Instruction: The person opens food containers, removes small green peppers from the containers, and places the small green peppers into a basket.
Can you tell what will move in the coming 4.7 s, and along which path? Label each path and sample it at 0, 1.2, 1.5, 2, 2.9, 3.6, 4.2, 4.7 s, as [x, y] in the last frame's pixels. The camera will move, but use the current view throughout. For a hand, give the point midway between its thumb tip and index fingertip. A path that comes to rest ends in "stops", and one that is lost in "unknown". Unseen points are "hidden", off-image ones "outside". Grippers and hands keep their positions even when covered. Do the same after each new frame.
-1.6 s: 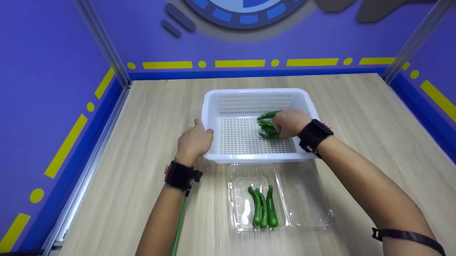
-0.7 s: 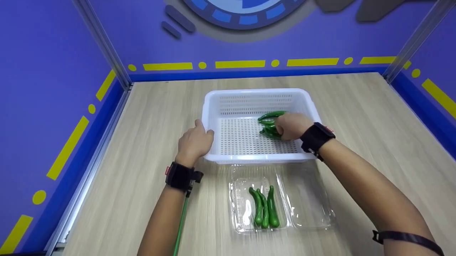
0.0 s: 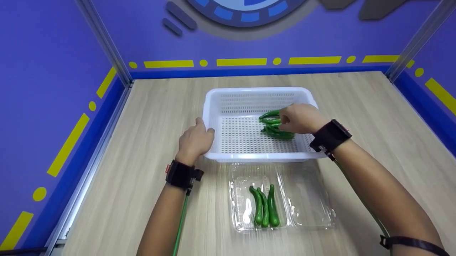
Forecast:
right hand: [286, 129] [287, 126] [286, 125] [285, 127] [282, 135] [273, 156] [267, 177] [260, 188]

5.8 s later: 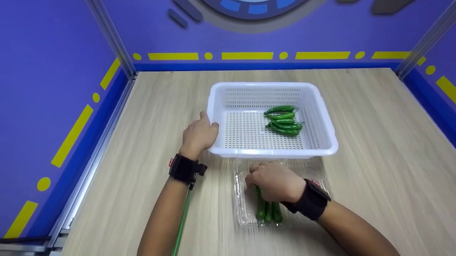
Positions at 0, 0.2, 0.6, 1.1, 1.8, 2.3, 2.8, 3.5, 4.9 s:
small green pepper: [261, 204] [261, 204] [252, 204] [252, 204] [250, 199] [248, 194] [251, 187] [252, 174] [258, 151]
right hand: [260, 190] [262, 192] [259, 196] [260, 196] [257, 192] [257, 187] [262, 184] [261, 175] [268, 152]

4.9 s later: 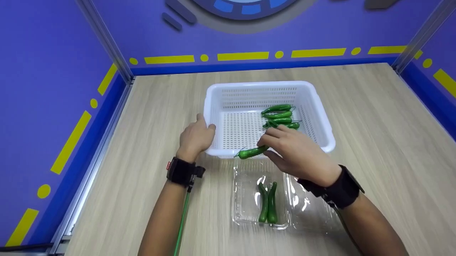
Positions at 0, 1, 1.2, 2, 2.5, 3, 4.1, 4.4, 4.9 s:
small green pepper: [254, 151] [272, 131] [275, 129] [273, 126] [276, 124] [278, 124] [274, 131] [276, 137] [276, 136]
right hand: [264, 152] [280, 136] [283, 134] [287, 128] [292, 127] [295, 129] [292, 131] [293, 133] [293, 136]

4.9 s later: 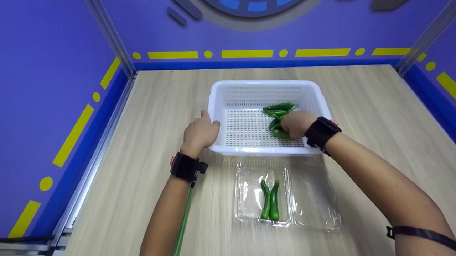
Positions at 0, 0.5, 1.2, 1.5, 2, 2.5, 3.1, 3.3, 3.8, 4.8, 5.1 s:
right hand: [297, 135] [296, 135] [293, 131] [293, 129] [293, 132] [292, 128] [289, 133] [285, 136] [283, 146] [273, 176] [273, 180]

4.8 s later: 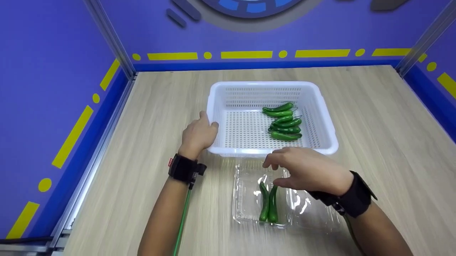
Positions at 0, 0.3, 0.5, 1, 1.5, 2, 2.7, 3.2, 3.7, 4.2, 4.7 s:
small green pepper: [266, 201] [266, 201] [266, 201] [266, 201] [266, 201] [266, 203] [261, 201] [257, 201] [254, 199] [254, 199] [254, 195]
right hand: [272, 177] [271, 181] [272, 186] [270, 194] [264, 189] [264, 186] [267, 188] [263, 189] [264, 191] [266, 189] [268, 186]

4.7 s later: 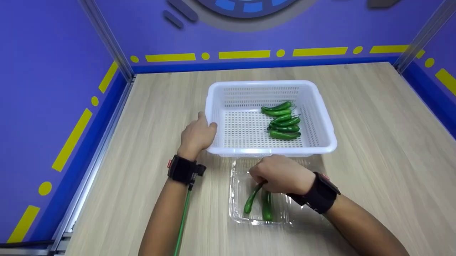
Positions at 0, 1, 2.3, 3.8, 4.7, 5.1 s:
small green pepper: [253, 195] [254, 190] [273, 136] [286, 123] [286, 124] [282, 126]
right hand: [268, 185] [269, 184] [286, 141] [300, 128] stops

